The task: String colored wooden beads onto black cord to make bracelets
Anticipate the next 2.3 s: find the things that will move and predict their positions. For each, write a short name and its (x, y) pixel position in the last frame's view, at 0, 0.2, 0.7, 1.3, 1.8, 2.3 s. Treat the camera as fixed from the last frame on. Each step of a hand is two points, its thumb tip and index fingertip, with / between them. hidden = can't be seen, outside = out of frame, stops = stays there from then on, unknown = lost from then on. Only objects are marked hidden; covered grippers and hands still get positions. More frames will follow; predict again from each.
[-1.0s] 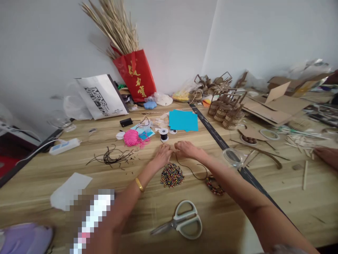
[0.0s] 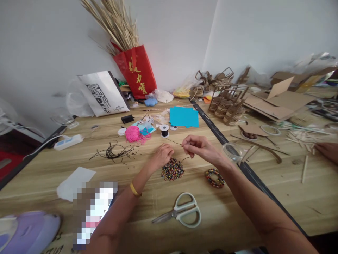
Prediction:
black cord: (177, 143) (181, 143) (196, 151) (214, 150) (210, 154) (204, 152)
left hand: (174, 151)/(175, 154) (168, 151)/(169, 153) (163, 148)/(165, 149) (165, 140)/(163, 130) (168, 135)/(163, 129) (160, 136)/(155, 126)
right hand: (184, 148)/(183, 148) (194, 151)/(192, 151) (238, 157)/(221, 164) (258, 171)/(264, 164) (272, 175)/(262, 174) (249, 154)/(244, 152)

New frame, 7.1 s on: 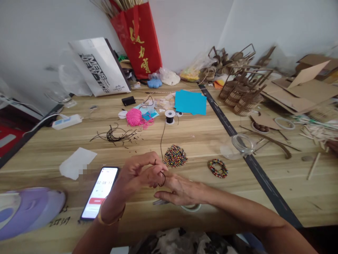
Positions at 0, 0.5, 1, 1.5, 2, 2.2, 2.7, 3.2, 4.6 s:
black cord: (161, 148) (161, 152) (157, 166) (157, 176) (149, 172) (150, 176) (149, 177) stops
left hand: (162, 168)/(166, 174) (161, 163)/(170, 164) (158, 168)/(155, 174) (160, 178)/(158, 185) (162, 132)/(163, 129) (164, 124)/(162, 123) (164, 129)/(163, 131) (163, 134)/(163, 135) (160, 130)/(160, 136)
right hand: (156, 198)/(149, 189) (164, 178)/(157, 188) (197, 149)/(187, 148) (196, 154)/(188, 151) unknown

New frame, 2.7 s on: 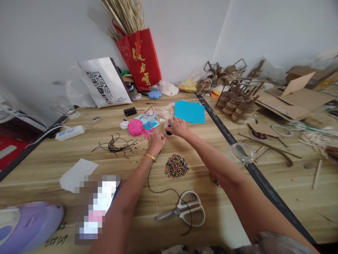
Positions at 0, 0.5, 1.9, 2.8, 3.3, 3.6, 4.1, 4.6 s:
black cord: (150, 188) (147, 193) (149, 191) (161, 169) (206, 179) (217, 179) (167, 194) (183, 182)
left hand: (164, 138)/(163, 140) (164, 143)/(163, 145) (161, 140)/(161, 146) (157, 140)/(159, 143) (158, 141)/(160, 144) (158, 142)/(159, 145) (167, 144)/(171, 144) (178, 180)/(179, 188)
right hand: (166, 128)/(170, 123) (168, 131)/(169, 122) (159, 143)/(159, 148) (161, 182)/(165, 196) unknown

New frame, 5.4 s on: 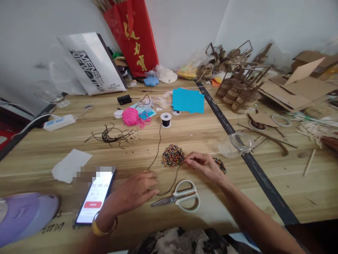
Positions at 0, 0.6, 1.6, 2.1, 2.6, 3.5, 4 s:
black cord: (150, 167) (146, 172) (145, 173) (146, 173) (147, 172) (154, 184) (152, 179)
white-handled scissors: (177, 198) (177, 198) (177, 198) (177, 198) (177, 198) (176, 198) (173, 207)
right hand: (188, 161)/(186, 165) (184, 163)/(183, 166) (179, 172)/(183, 173) (182, 175)/(183, 171) (182, 171)/(182, 172) (185, 204)/(184, 206) (184, 211)/(184, 212)

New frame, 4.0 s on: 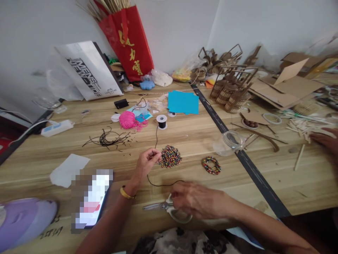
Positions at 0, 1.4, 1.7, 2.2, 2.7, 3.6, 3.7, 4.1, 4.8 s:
black cord: (148, 179) (164, 176) (164, 176) (159, 174) stops
small wooden bead: hidden hidden hidden (168, 158) (167, 162) (168, 166) stops
left hand: (162, 154)/(160, 157) (174, 159)/(174, 161) (174, 159)/(174, 161) (168, 159)/(166, 157) (166, 163)/(165, 160) (168, 167)/(166, 165) (168, 167)/(166, 165) stops
right hand: (179, 208)/(179, 210) (181, 157)/(182, 160) (180, 158)/(181, 160) (175, 161)/(175, 161) (171, 162)/(169, 162) (173, 167)/(173, 171) stops

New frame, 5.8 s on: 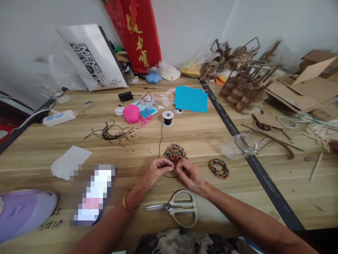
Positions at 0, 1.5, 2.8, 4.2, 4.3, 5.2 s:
black cord: (164, 174) (159, 152) hidden (146, 202) (146, 202) (147, 183)
right hand: (178, 169)/(178, 173) (174, 175)/(178, 175) (183, 164)/(180, 168) (179, 170)/(178, 172) (179, 172)/(177, 175) (175, 179)/(173, 179)

